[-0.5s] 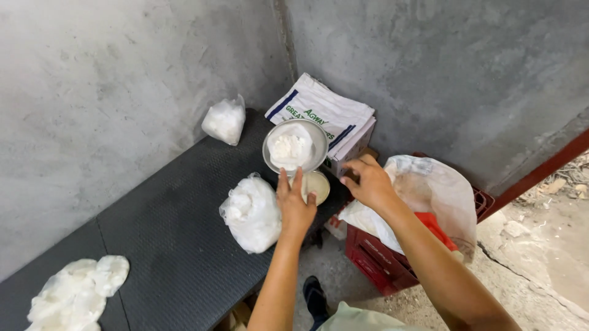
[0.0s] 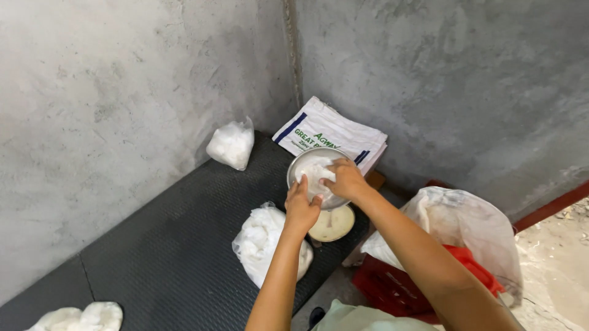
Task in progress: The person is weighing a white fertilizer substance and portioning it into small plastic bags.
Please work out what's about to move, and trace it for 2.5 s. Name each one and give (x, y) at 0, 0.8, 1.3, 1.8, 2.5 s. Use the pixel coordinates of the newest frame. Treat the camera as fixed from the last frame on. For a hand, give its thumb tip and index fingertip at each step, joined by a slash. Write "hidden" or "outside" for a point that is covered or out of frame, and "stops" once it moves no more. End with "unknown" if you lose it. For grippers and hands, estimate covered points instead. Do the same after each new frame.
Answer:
small clear plastic bag of white fertilizer: (315, 175) (324, 179) (322, 175) (326, 188) (329, 187)
left hand: (320, 197)/(302, 176) (325, 169)/(311, 143) (340, 182)/(309, 168) (326, 178)/(329, 181) (328, 177)/(328, 179)
right hand: (323, 183)/(325, 169) (312, 179)/(310, 161) (306, 155)/(306, 154) (307, 166)/(293, 154) (333, 175)/(330, 169)

